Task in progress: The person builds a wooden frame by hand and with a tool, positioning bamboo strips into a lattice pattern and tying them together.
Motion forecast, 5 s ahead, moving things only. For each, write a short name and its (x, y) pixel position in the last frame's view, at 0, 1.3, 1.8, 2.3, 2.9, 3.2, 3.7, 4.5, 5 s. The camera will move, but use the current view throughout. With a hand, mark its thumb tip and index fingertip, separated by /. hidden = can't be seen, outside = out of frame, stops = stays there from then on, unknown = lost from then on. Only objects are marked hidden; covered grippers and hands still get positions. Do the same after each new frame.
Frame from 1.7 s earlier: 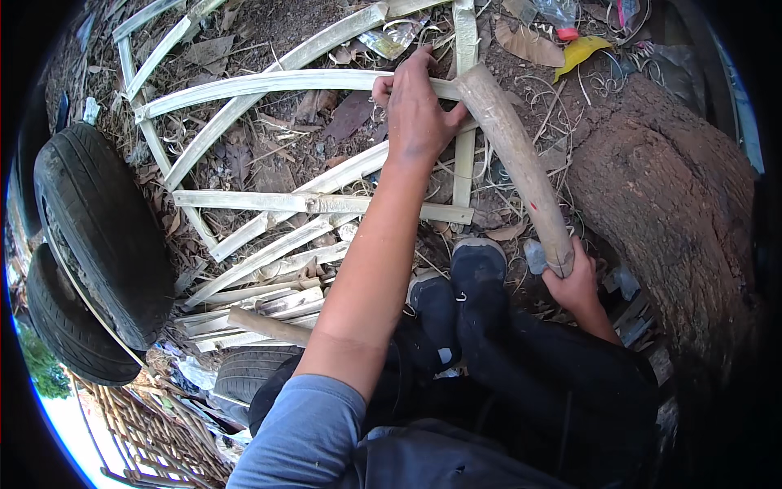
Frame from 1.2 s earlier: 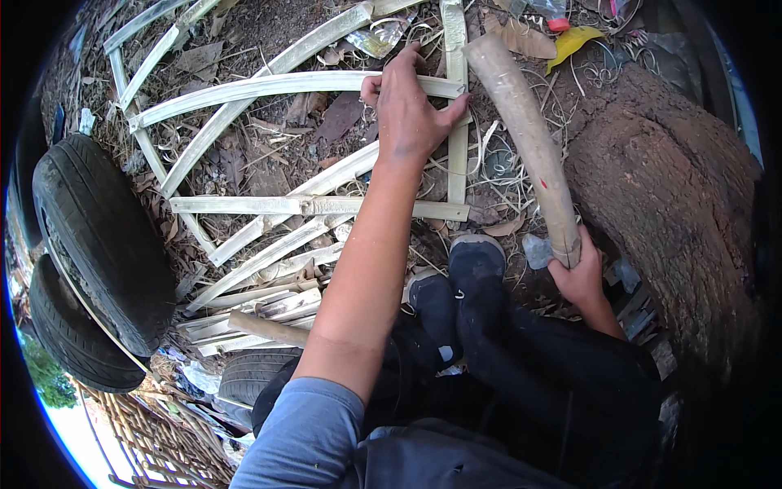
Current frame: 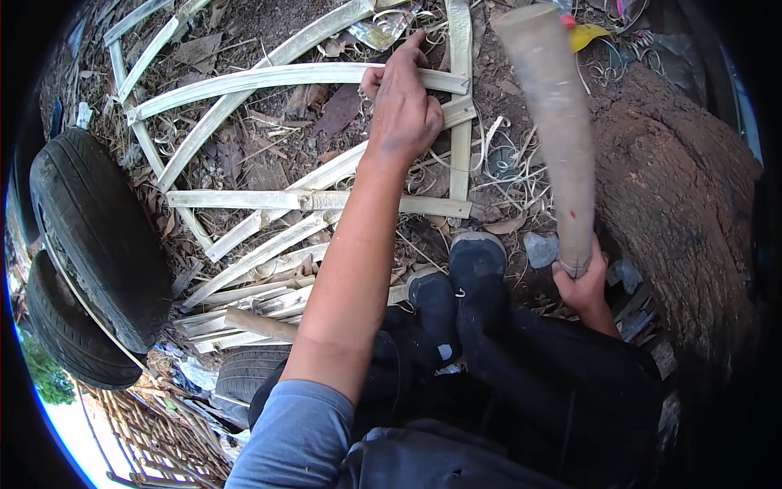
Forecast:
thick bamboo tube mallet: (566, 147) (497, 164) (536, 141) (542, 147) (637, 166) (578, 148) (505, 149) (519, 150) (579, 148)
left hand: (419, 103)/(419, 39) (405, 105)/(407, 45) (412, 91)/(411, 41) (414, 88)/(411, 41) (405, 106)/(409, 41) (408, 106)/(410, 41) (409, 104)/(408, 37) (405, 107)/(406, 37) (408, 106)/(402, 42)
right hand: (554, 263)/(568, 235) (547, 266)/(556, 241) (547, 257)/(555, 233) (541, 258)/(551, 230) (542, 266)/(548, 244) (539, 260)/(546, 231) (541, 255)/(552, 227) (535, 263)/(548, 234) (551, 262)/(562, 239)

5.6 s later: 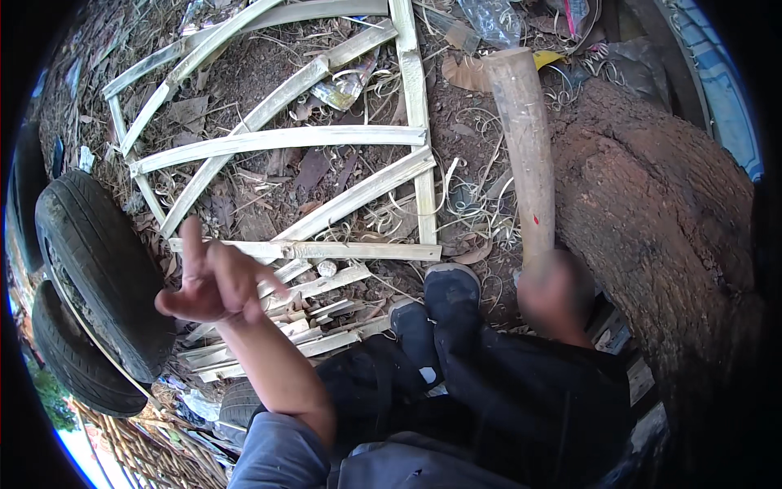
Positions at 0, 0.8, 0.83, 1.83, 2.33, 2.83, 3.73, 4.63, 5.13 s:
thick bamboo tube mallet: (533, 165) (480, 179) (480, 179) (506, 172) (471, 184) (466, 185) (477, 174) (523, 171) (485, 177)
left hand: (211, 269)/(218, 248) (360, 189)/(345, 123) (362, 191)/(344, 123) (362, 202)/(334, 120) (362, 200)/(329, 118) stops
right hand: (520, 283)/(531, 251) (499, 275)/(510, 252) (499, 275)/(511, 252) (507, 277)/(519, 250) (498, 278)/(510, 253) (500, 277)/(512, 252) (503, 274)/(515, 249) (494, 279)/(506, 254) (499, 279)/(508, 249)

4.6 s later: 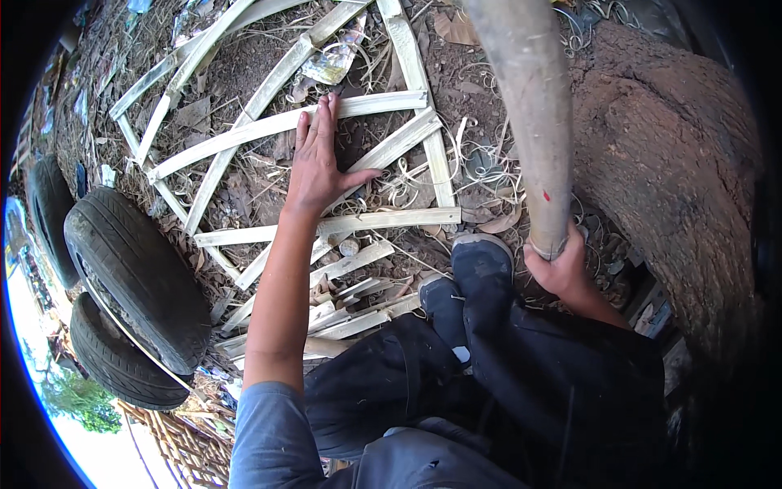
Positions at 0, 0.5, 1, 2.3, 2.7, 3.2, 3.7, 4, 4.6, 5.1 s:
thick bamboo tube mallet: (542, 128) (503, 138) (458, 168) (468, 156) (488, 159) (475, 149) (486, 155) (514, 138) (509, 145) (496, 166)
right hand: (523, 249)/(534, 221) (528, 249)/(536, 216) (516, 265)/(526, 232) (529, 256)/(538, 227) (534, 258)/(541, 226) (536, 251)/(544, 221) (544, 259)/(541, 221) (555, 255)/(545, 222) (562, 259)/(546, 226) (564, 260)/(549, 231)

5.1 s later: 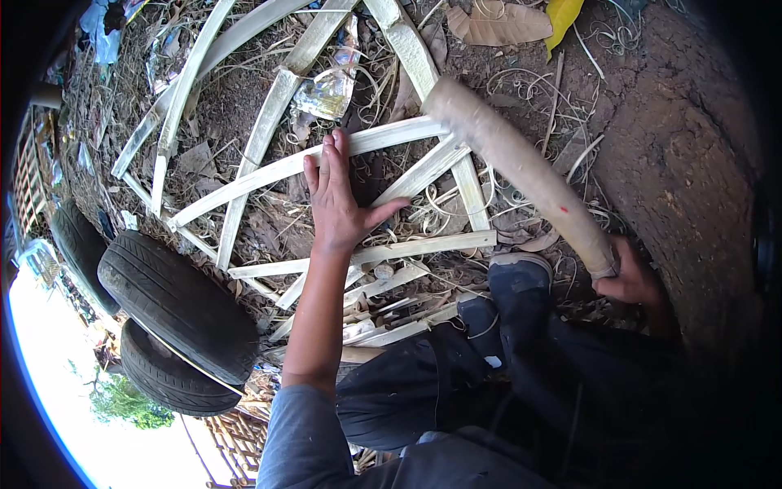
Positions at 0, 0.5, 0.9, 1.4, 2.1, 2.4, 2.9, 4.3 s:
thick bamboo tube mallet: (534, 174) (525, 168) (529, 169) (495, 156) (529, 147) (506, 180) (511, 228) (520, 176)
right hand: (601, 283)/(588, 246) (601, 278)/(594, 228) (605, 282)/(593, 241) (580, 277)/(581, 234) (582, 262)/(593, 230) (582, 275)/(593, 242) (579, 280)/(590, 245) (583, 270)/(595, 240)

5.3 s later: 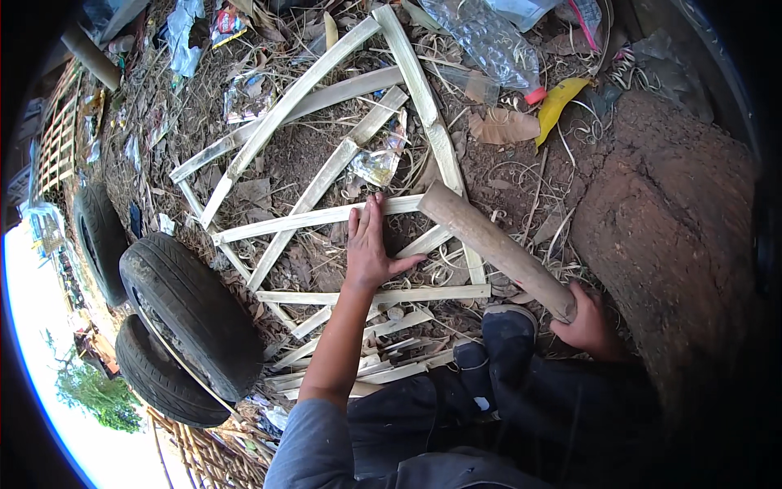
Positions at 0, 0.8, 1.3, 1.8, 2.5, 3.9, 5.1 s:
thick bamboo tube mallet: (503, 251) (554, 231) (531, 207) (538, 215) (514, 255) (572, 222) (490, 193)
left hand: (423, 262)/(369, 200) (425, 263)/(370, 199) (425, 259)/(369, 196) (428, 259)/(370, 192) (430, 260)/(373, 193) (430, 257)/(373, 189) (374, 413)/(335, 378)
right hand: (557, 322)/(566, 289) (562, 318)/(572, 288) (556, 309)/(570, 282) (559, 317)/(572, 284) (561, 319)/(571, 290) (566, 309)/(580, 284) (520, 294)/(537, 264)

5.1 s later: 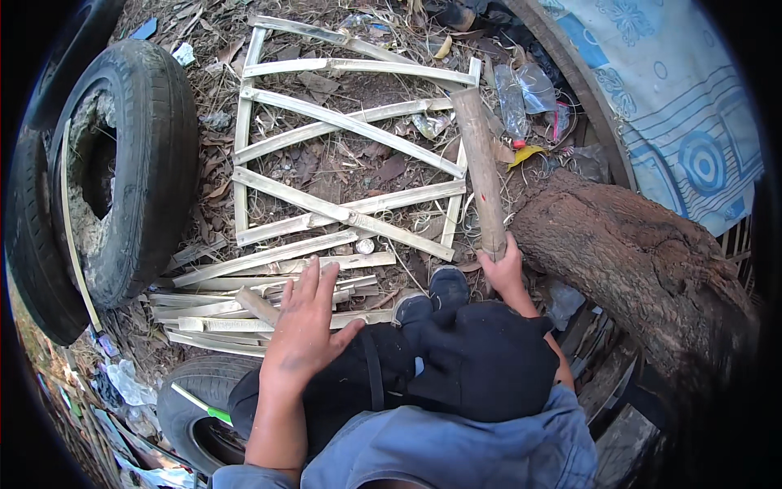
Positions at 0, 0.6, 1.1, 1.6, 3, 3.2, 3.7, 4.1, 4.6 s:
thick bamboo tube mallet: (484, 175) (209, 281) (255, 439) (371, 471) (352, 442) (348, 441) (351, 440) (378, 388) hidden
left hand: (357, 319)/(332, 261) (373, 340)/(362, 306) (394, 355)/(401, 322) (400, 355)/(395, 324) (393, 347)/(398, 309) (392, 346)/(396, 310) (388, 350)/(390, 312) (400, 320)/(399, 287) (409, 115)/(415, 91)
right hand: (481, 250)/(495, 233) (319, 339)/(313, 280) (324, 425)/(313, 409) (420, 445)/(406, 430) (409, 424)/(400, 413) (405, 421)/(396, 410) (403, 422)/(394, 407) (480, 387)/(476, 362) unknown

